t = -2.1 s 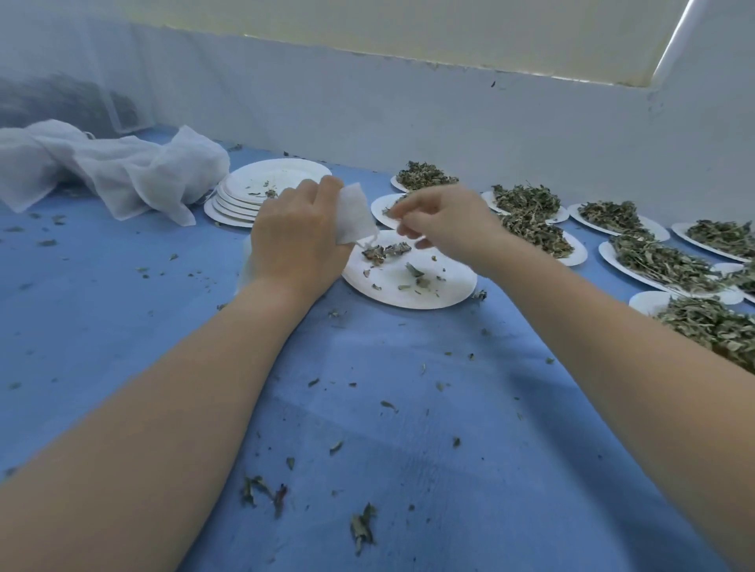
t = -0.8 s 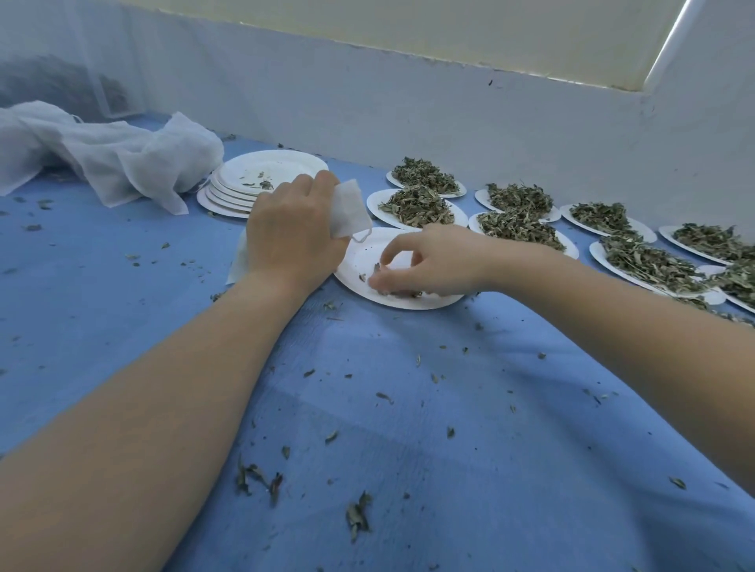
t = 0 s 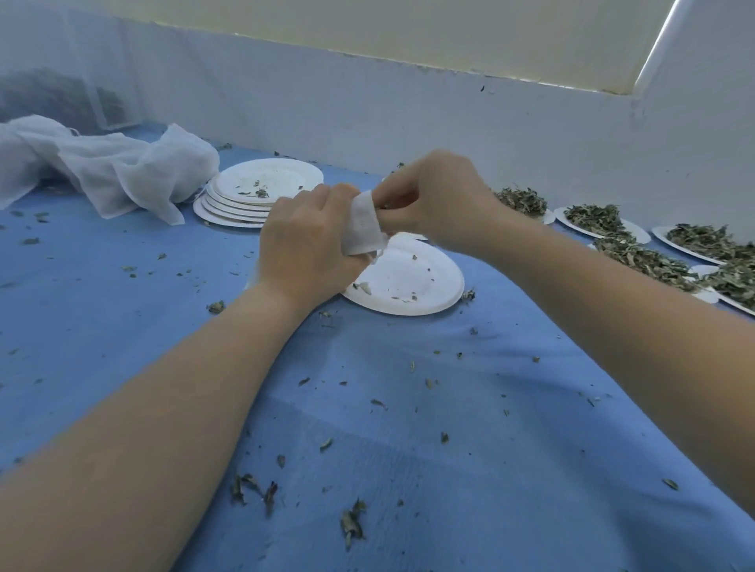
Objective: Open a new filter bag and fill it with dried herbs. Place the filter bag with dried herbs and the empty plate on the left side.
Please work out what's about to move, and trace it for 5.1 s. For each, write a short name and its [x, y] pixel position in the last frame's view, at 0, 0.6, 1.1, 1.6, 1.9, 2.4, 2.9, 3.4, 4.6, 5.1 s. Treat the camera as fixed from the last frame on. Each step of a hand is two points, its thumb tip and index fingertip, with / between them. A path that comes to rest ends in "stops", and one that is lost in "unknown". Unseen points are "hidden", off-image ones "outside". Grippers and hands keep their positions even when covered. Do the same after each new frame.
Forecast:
white filter bag: [359, 225] [353, 217] [350, 210] [338, 203] [281, 142] [170, 126] [213, 150] [185, 178] stops
white paper plate: [403, 277] [403, 277] [403, 277] [383, 269] [344, 219] [244, 159] [261, 168] [275, 175] stops
white filter bag: hidden hidden hidden hidden hidden hidden hidden outside outside [644, 268]
left hand: [372, 228]/[343, 203] [383, 229]/[350, 197] [348, 242]/[331, 198] [333, 232]/[315, 204] [296, 174]/[254, 154] [177, 176]/[129, 131] [195, 179]/[167, 113] [405, 260]/[401, 194] outside [491, 236]/[476, 209]
right hand: [368, 219]/[360, 218] [362, 217]/[348, 216] [396, 192]/[388, 198] [359, 310]/[433, 243] [309, 263]/[393, 204] [206, 185]/[298, 154] [225, 184]/[286, 160] [416, 249]/[408, 185] outside [743, 297]/[714, 332]

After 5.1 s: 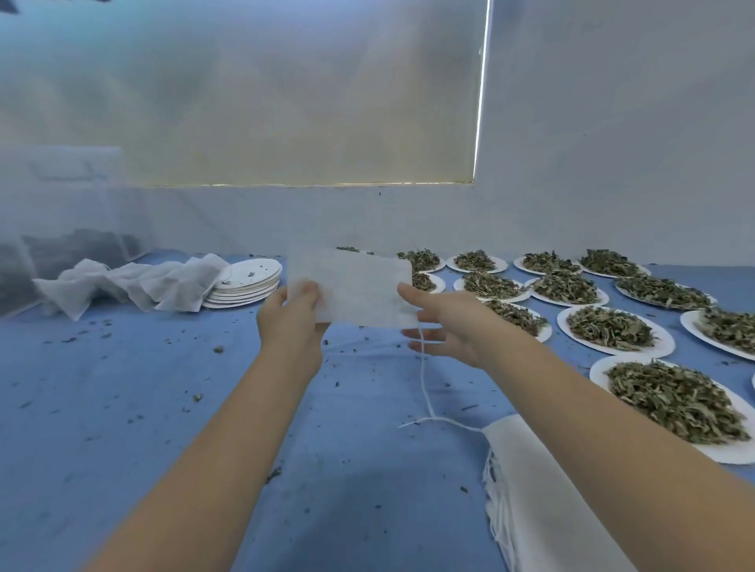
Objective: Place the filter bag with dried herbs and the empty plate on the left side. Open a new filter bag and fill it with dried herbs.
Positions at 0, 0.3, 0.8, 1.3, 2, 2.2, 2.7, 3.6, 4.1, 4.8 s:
white filter bag: [352, 287] [352, 321] [335, 300] [333, 281] [339, 272] [329, 272] [308, 283] [307, 279] stops
heap of dried herbs: [420, 282] [420, 282] [420, 282] [420, 282] [420, 282] [420, 282] [420, 282] [321, 263] [311, 263] [321, 272]
left hand: [316, 286]/[312, 277] [334, 293]/[298, 252] [319, 245]/[324, 249] [330, 234]/[335, 237] [330, 291]/[338, 242] [306, 291]/[315, 259] [291, 292]/[294, 269] [301, 286]/[297, 266] [308, 282]/[298, 261] [321, 273]/[306, 263]
right hand: [395, 290]/[405, 305] [364, 299]/[363, 304] [337, 271]/[339, 270] [334, 249]/[343, 266] [340, 237]/[320, 264] [321, 244]/[312, 261] [337, 268]/[351, 260] [342, 251]/[345, 247] [314, 265]/[313, 255] [316, 269]/[315, 264]

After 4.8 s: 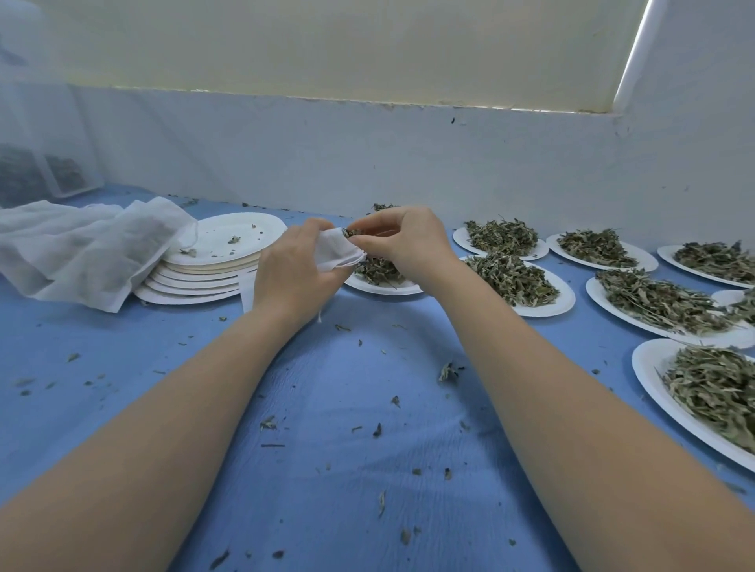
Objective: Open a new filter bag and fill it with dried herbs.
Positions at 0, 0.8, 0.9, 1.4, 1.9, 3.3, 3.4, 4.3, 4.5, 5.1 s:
heap of dried herbs: [376, 267] [388, 278] [388, 278] [388, 278] [379, 263] [392, 274] [392, 274] [380, 263] stops
left hand: [358, 253]/[331, 230] [367, 263]/[344, 229] [366, 265]/[342, 220] [350, 264]/[324, 241] [339, 272]/[311, 244] [351, 262]/[323, 237] [357, 258]/[326, 234] [347, 267]/[319, 242] stops
right hand: [349, 244]/[349, 234] [369, 252]/[354, 259] [349, 258]/[346, 266] [349, 254]/[342, 241] [383, 264]/[391, 249] [360, 244]/[355, 236] [358, 244]/[358, 238] [384, 254]/[379, 233] [393, 264]/[365, 258] [386, 272]/[379, 256]

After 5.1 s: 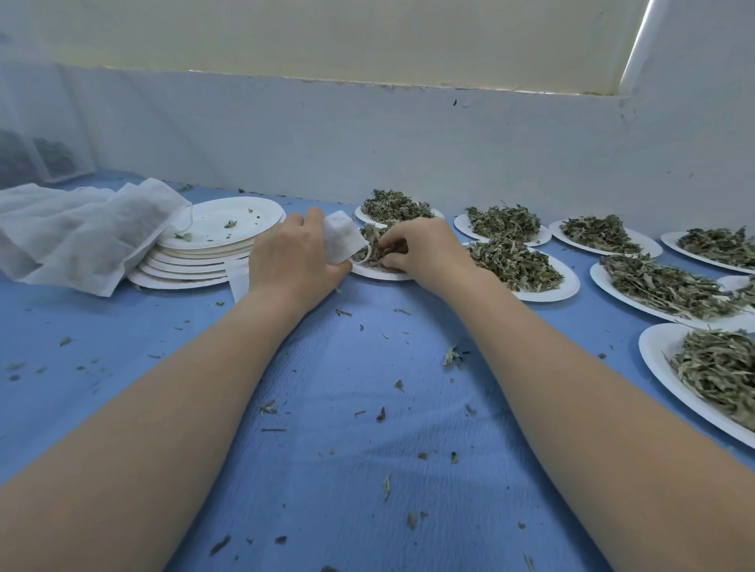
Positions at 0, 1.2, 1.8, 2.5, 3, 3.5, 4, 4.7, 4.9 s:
white filter bag: [339, 238] [353, 245] [371, 227] [351, 232] [347, 228] [347, 229] [359, 237] [364, 228] [368, 229]
heap of dried herbs: [377, 245] [389, 258] [389, 258] [388, 242] [384, 245] [391, 243] [393, 248] [398, 261] [398, 261]
left hand: [345, 252]/[315, 228] [360, 252]/[328, 234] [367, 241]/[352, 212] [346, 246]/[328, 211] [343, 241]/[327, 209] [347, 245]/[327, 211] [357, 249]/[344, 211] [367, 245]/[351, 206] [373, 245]/[356, 208]
right hand: [387, 257]/[379, 241] [362, 236]/[361, 192] [373, 213]/[401, 185] [371, 253]/[422, 268] [370, 260]/[412, 265] [392, 220]/[396, 213] [389, 232]/[377, 226] [372, 225]/[370, 213] [372, 231]/[370, 216]

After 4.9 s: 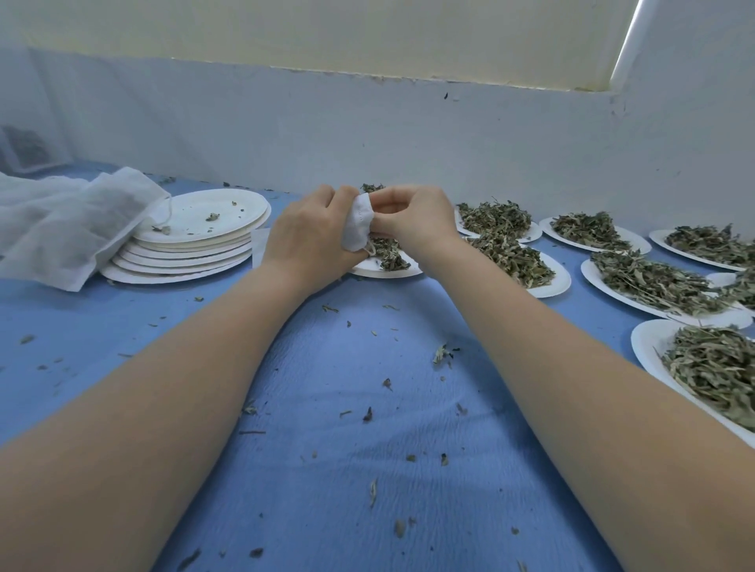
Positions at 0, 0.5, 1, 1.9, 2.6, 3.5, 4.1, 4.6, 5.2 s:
white filter bag: [356, 223] [353, 222] [348, 219] [341, 216] [337, 224] [346, 228] [347, 218] [342, 213] [342, 226]
heap of dried herbs: [387, 254] [387, 254] [387, 254] [387, 254] [371, 242] [367, 243] [367, 250] [363, 250] [373, 238]
left hand: [362, 240]/[344, 201] [354, 238]/[347, 201] [354, 234]/[346, 186] [312, 221]/[310, 189] [301, 230]/[312, 192] [315, 232]/[324, 194] [343, 222]/[329, 197] [329, 218]/[318, 185] [318, 237]/[322, 197]
right hand: [360, 224]/[358, 209] [352, 218]/[341, 226] [359, 209]/[346, 204] [381, 217]/[355, 198] [371, 262]/[384, 242] [382, 230]/[374, 222] [336, 213]/[332, 231] [385, 241]/[362, 238] [388, 230]/[385, 226]

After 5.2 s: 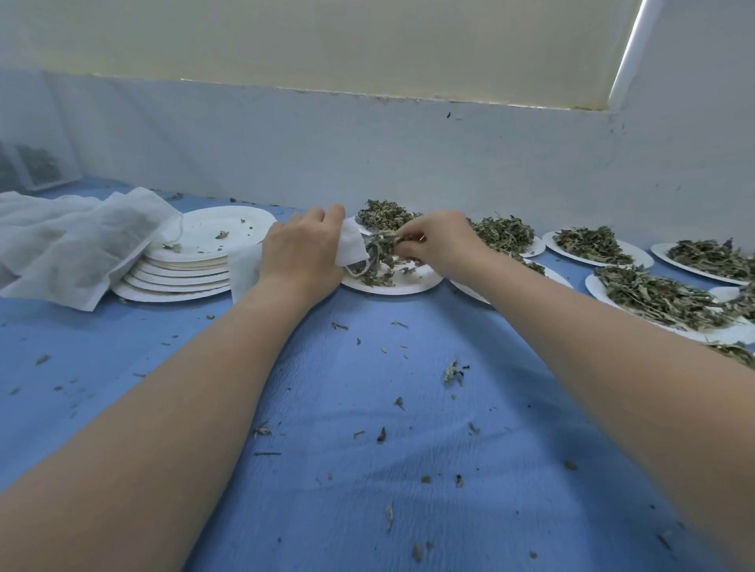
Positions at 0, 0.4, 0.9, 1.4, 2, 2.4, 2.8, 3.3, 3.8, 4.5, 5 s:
white filter bag: [349, 243] [353, 242] [358, 237] [354, 229] [345, 226] [345, 231] [354, 236] [362, 229] [355, 234] [346, 230] [345, 231]
heap of dried herbs: [380, 255] [381, 251] [379, 270] [379, 270] [379, 270] [384, 260] [380, 247] [388, 274] [388, 274] [384, 267] [388, 275]
left hand: [326, 254]/[329, 215] [328, 253]/[333, 216] [353, 243]/[340, 215] [338, 231]/[332, 209] [329, 236]/[320, 208] [332, 253]/[321, 214] [320, 251]/[327, 212] [363, 239]/[342, 211] [347, 249]/[335, 215] [336, 247]/[323, 212] [337, 248]/[324, 213]
right hand: [395, 247]/[391, 243] [395, 230]/[388, 228] [358, 237]/[357, 223] [355, 213]/[347, 213] [364, 255]/[381, 238] [379, 250]/[391, 253] [385, 229]/[377, 227] [353, 227]/[358, 231] [413, 236]/[381, 234] [353, 284]/[366, 259] [357, 263]/[375, 236]

